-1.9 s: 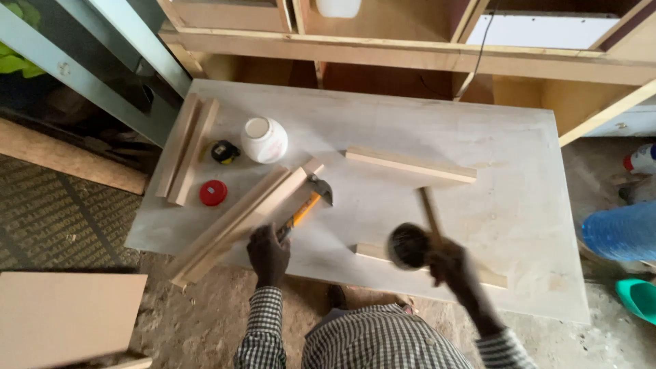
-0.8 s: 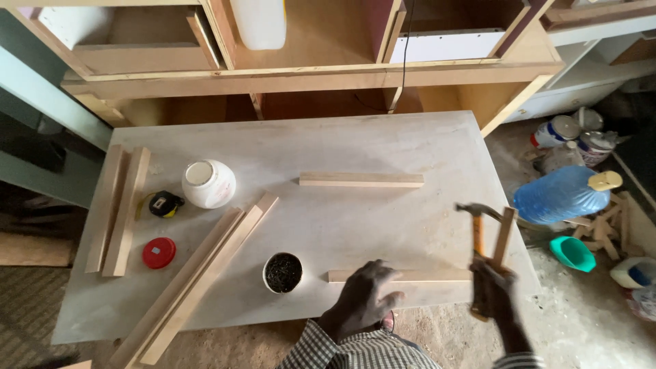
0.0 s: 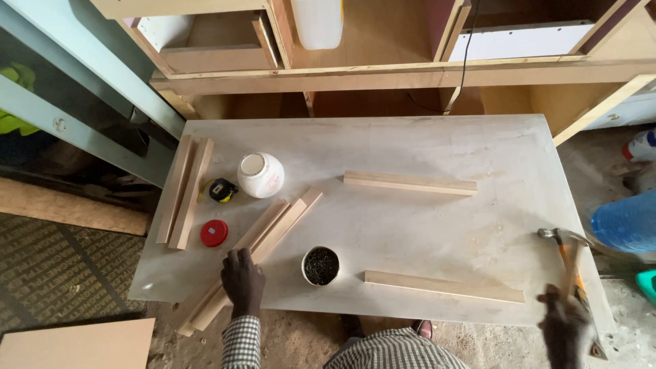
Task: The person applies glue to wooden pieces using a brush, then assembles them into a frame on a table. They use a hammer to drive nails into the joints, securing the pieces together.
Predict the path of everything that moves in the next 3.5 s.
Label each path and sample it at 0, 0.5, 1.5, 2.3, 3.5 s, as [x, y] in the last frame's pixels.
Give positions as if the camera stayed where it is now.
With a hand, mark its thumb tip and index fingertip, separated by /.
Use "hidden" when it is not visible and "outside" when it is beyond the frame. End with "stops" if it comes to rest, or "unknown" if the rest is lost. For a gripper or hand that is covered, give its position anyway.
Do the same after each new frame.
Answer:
flat wooden glue stick: [570, 272] [462, 268] [486, 268] [390, 261] hidden
white glue jar: [259, 175] [259, 175] [259, 175] [265, 174] [517, 220]
long wooden strip: [238, 256] [250, 235] stops
short wooden batten: [410, 183] [408, 183] [393, 183] stops
short wooden batten: [444, 287] [436, 285] [447, 284] [403, 281] [403, 281]
left hand: [257, 267]/[248, 257] [350, 205]/[342, 178] [370, 252]/[365, 241] [273, 184]/[248, 164] [524, 276]/[507, 237]
right hand: [554, 285]/[539, 298] [465, 300]/[472, 277] [493, 293]/[497, 277] [409, 286]/[409, 278] [579, 333]/[596, 328]

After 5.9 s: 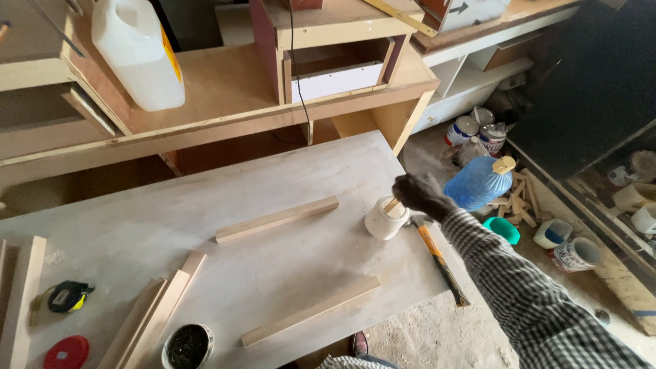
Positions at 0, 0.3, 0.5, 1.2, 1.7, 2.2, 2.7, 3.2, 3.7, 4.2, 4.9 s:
flat wooden glue stick: [394, 203] [416, 211] [412, 219] [411, 215] [406, 218] [409, 218] [406, 214] [405, 214] [404, 214] [407, 219] [394, 220]
long wooden strip: [131, 328] [131, 328] [131, 328] [114, 353] outside [108, 358] [124, 352] [113, 365] [109, 366] [115, 367] [145, 343]
right hand: [400, 188]/[398, 195] [440, 218]/[439, 220] [431, 242]/[433, 238] [431, 233]/[434, 232] [421, 232]/[418, 223] [425, 236]/[421, 234] [422, 234]/[416, 228] [422, 234]/[416, 228] [420, 234]/[415, 230] [413, 233]/[406, 225] [397, 238]/[398, 238]

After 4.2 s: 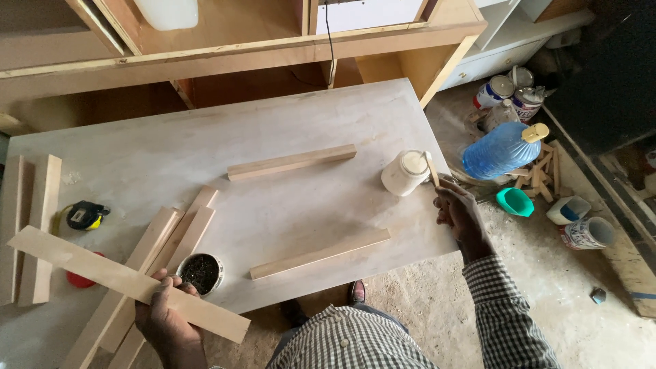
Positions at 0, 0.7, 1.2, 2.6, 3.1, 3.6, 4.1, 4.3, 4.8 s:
flat wooden glue stick: [433, 172] [419, 172] [323, 268] [320, 270] [333, 284] [368, 239] [372, 233] [370, 235] [383, 246]
long wooden strip: [129, 283] [157, 265] [158, 241] [167, 239] [171, 233] [201, 193] [205, 196] [201, 199] [195, 228]
left hand: [169, 281]/[165, 272] [186, 256]/[190, 252] [197, 235]/[181, 220] [209, 237]/[194, 218] [207, 231]/[196, 217] [237, 224]/[221, 221] [238, 230]/[222, 221] [236, 233]/[219, 223] [211, 226]/[202, 206]
right hand: [437, 188]/[431, 179] [419, 191]/[419, 192] [348, 282]/[336, 264] [347, 287]/[334, 269] [356, 299]/[342, 282] [385, 259]/[378, 245] [389, 255]/[382, 242] [387, 256]/[382, 241] [391, 257]/[377, 253]

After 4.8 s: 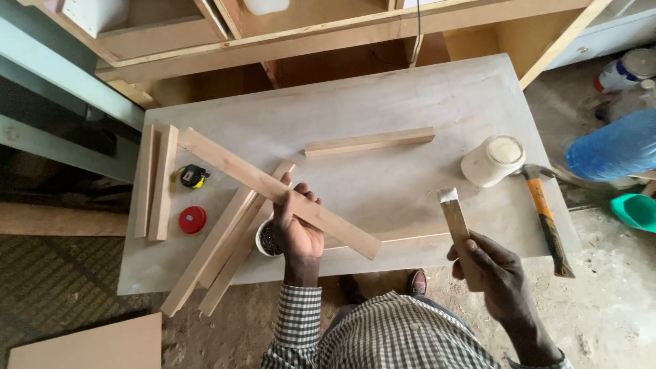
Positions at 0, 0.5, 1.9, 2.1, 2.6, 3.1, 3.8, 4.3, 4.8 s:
flat wooden glue stick: [459, 234] [403, 257] [431, 240] [420, 251] [429, 231] [464, 242] [389, 274] [409, 224] [394, 248]
long wooden strip: [280, 193] [272, 197] [276, 216] [276, 217] [275, 215] [276, 202] [291, 207] [274, 202] [267, 204]
left hand: [293, 193]/[287, 175] [277, 193]/[274, 179] [287, 215]/[298, 200] [287, 215]/[298, 202] [291, 212]/[299, 205] [283, 182]/[287, 183] [301, 190]/[287, 190] [286, 188]/[275, 192] [281, 191]/[265, 191]
right hand: [468, 246]/[451, 240] [427, 275]/[414, 257] [393, 273]/[390, 239] [393, 272]/[387, 245] [396, 272]/[388, 257] [422, 270]/[414, 229] [389, 281]/[387, 229] [420, 250]/[413, 235] [419, 271]/[406, 245]

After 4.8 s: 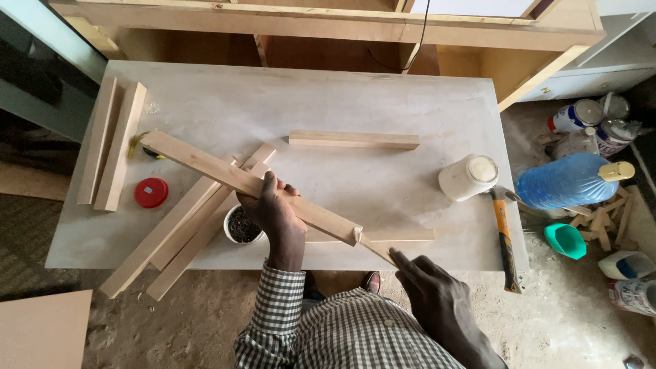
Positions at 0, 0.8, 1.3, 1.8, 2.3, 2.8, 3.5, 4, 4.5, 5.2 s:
flat wooden glue stick: [378, 250] [376, 265] [426, 255] [432, 244] [406, 250] [408, 261] [415, 255] [432, 255] [499, 174] [516, 186]
long wooden strip: [251, 188] [251, 182] [215, 141] [270, 212] [265, 216] [272, 216] [280, 212] [275, 213] [253, 215] [290, 247]
left hand: [269, 175]/[251, 173] [274, 174]/[259, 173] [268, 161]/[237, 165] [271, 223]/[299, 194] [270, 228]/[302, 198] [275, 228]/[306, 201] [283, 223]/[312, 196] [286, 222]/[307, 187] [254, 230]/[263, 185] [308, 257]/[326, 224]
right hand: [400, 276]/[392, 249] [402, 285]/[389, 258] [433, 264]/[409, 255] [445, 265]/[435, 242] [427, 270]/[420, 247] [432, 274]/[424, 255] [438, 269]/[432, 249] [457, 266]/[448, 246] [502, 188]/[522, 162] [503, 210]/[460, 196]

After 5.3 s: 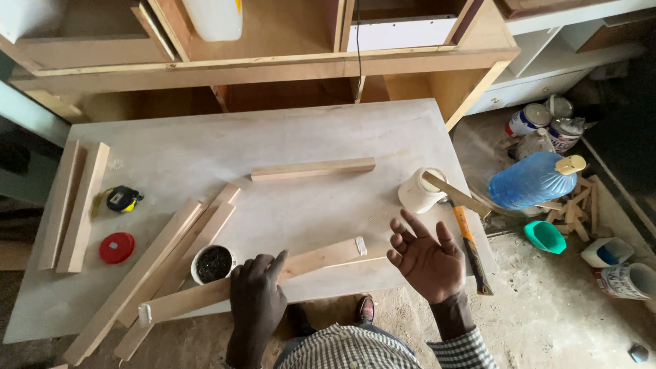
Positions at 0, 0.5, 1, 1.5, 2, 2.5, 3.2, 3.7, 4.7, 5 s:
long wooden strip: [253, 280] [271, 276] [270, 280] [287, 272] [289, 271] [281, 277] [276, 287] [278, 281] [251, 274] [251, 274]
left hand: [272, 288]/[286, 250] [274, 290]/[283, 252] [275, 291]/[287, 255] [280, 288]/[293, 257] [282, 289]/[293, 259] [278, 293]/[290, 260] [274, 301]/[286, 267] [274, 298]/[287, 263] [251, 286]/[263, 250] [256, 283]/[267, 249]
right hand: [440, 223]/[403, 212] [420, 254]/[395, 225] [403, 261]/[376, 232] [408, 249]/[384, 219] [390, 255]/[370, 222] [392, 283]/[368, 246] [382, 283]/[365, 246] [410, 250]/[372, 227] [407, 243]/[387, 255] [408, 257]/[385, 256]

